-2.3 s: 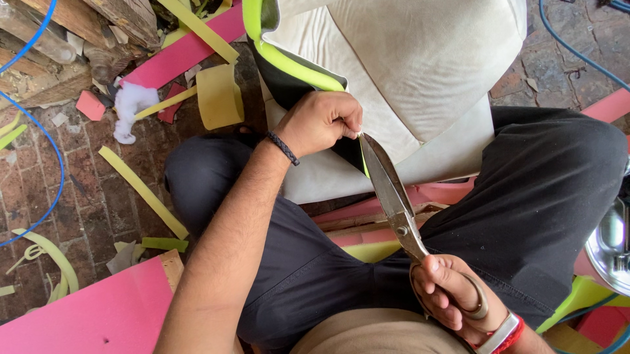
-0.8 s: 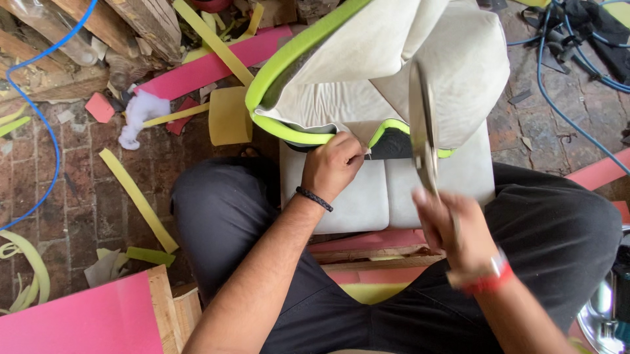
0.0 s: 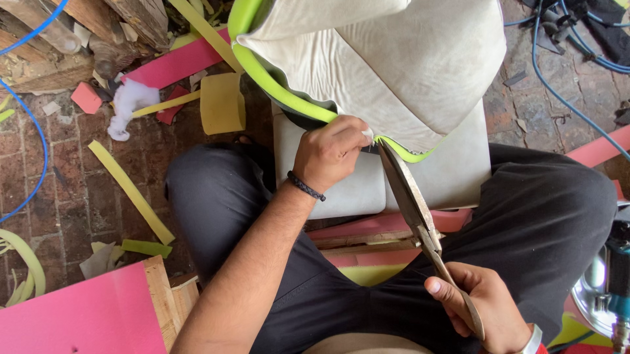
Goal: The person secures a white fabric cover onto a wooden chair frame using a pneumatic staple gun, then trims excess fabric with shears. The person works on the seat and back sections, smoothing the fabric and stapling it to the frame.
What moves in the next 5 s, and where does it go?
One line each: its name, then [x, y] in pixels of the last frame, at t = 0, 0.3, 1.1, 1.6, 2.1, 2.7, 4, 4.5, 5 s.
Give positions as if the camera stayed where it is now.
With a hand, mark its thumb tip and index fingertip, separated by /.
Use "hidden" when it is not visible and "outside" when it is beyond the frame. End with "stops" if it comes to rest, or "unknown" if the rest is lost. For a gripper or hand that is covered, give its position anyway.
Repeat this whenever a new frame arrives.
large metal shears with brass handles: [427, 239] [423, 240] [422, 239] [418, 235] [428, 133] [408, 97] [398, 275] [395, 268] [420, 263]
white fabric cover with green foam and black backing: [374, 69] [373, 75] [375, 79] [378, 79] [381, 78] [371, 65] [387, 104] stops
left hand: [365, 137]/[363, 141] [365, 137]/[364, 141] [369, 135]/[365, 139] [369, 141]/[365, 144] [373, 140]/[367, 144] [366, 129]/[366, 130] [334, 199]/[336, 200] [334, 200]/[335, 202] [344, 197]/[345, 190]
right hand: [426, 276]/[446, 300] [426, 280]/[444, 303] [429, 279]/[442, 303] [421, 276]/[434, 296] [395, 195]/[421, 188] [383, 148]/[396, 146] [425, 294]/[442, 340] [422, 295]/[436, 334] [445, 299]/[454, 336]

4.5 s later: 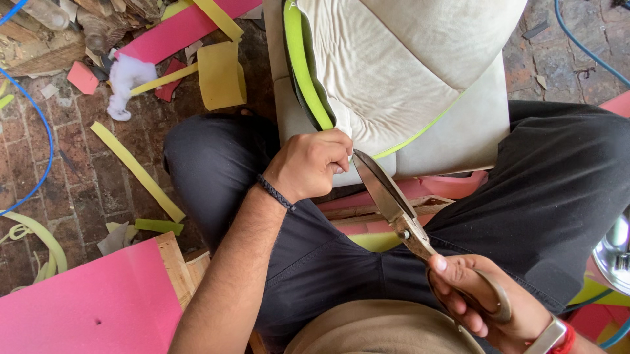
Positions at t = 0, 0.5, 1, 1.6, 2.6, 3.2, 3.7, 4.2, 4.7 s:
large metal shears with brass handles: [408, 232] [433, 226] [392, 87] [384, 103] [413, 212] [411, 230] [410, 234] [410, 235] [394, 197]
white fabric cover with green foam and black backing: [399, 54] [397, 49] [396, 43] [406, 42] [406, 46] [408, 48] [410, 53] stops
left hand: [343, 164]/[343, 167] [353, 160]/[353, 152] [356, 153]/[354, 145] [362, 151]/[354, 166] [347, 159]/[341, 177] [347, 157]/[343, 172] [349, 162]/[340, 181] [345, 166]/[335, 185] [342, 161]/[335, 173]
right hand: [436, 257]/[451, 294] [461, 260]/[469, 296] [397, 140]/[414, 130] [359, 98]/[373, 68] [376, 158]/[359, 164] [368, 184]/[357, 193] [366, 184]/[364, 200] [365, 181]/[373, 201] [351, 161]/[355, 150]

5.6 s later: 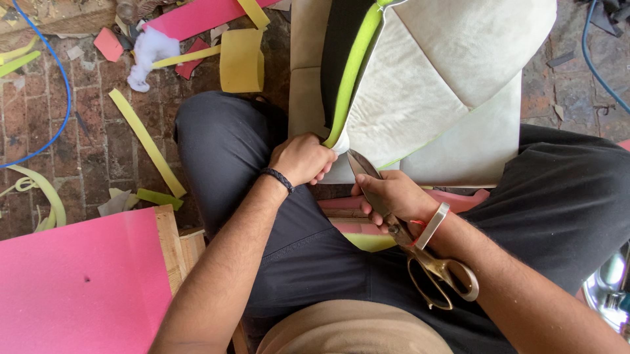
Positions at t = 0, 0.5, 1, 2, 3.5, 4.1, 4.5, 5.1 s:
large metal shears with brass handles: [398, 228] [394, 227] [398, 227] [386, 178] [373, 178] [372, 186] stops
white fabric cover with green foam and black backing: [428, 61] [430, 63] [429, 62] [426, 58] [413, 30] [422, 36] [425, 38] [428, 38]
left hand: [333, 154]/[325, 171] [337, 162]/[327, 177] [332, 163]/[322, 176] [315, 133]/[295, 139] [307, 79]/[310, 79] [321, 85]/[313, 86] [331, 108]/[321, 98] [327, 117]/[321, 115]
right hand: [358, 176]/[356, 197] [356, 172]/[356, 194] [364, 166]/[364, 187] [368, 125]/[358, 141] [341, 128]/[337, 144] [342, 140]/[338, 157] stops

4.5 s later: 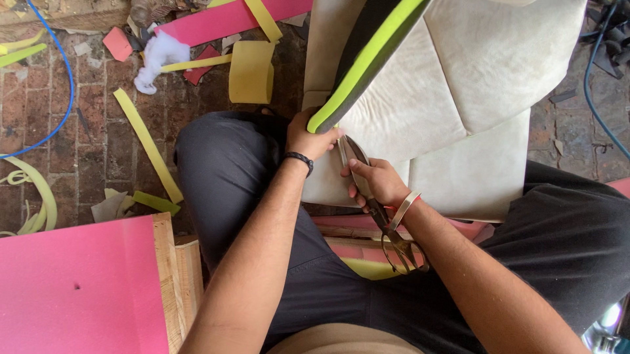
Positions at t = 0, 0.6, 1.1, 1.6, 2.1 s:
left hand: [342, 129]/[332, 118] [338, 137]/[331, 135] [336, 132]/[330, 131] [343, 139]/[330, 139] [333, 135]/[331, 142]

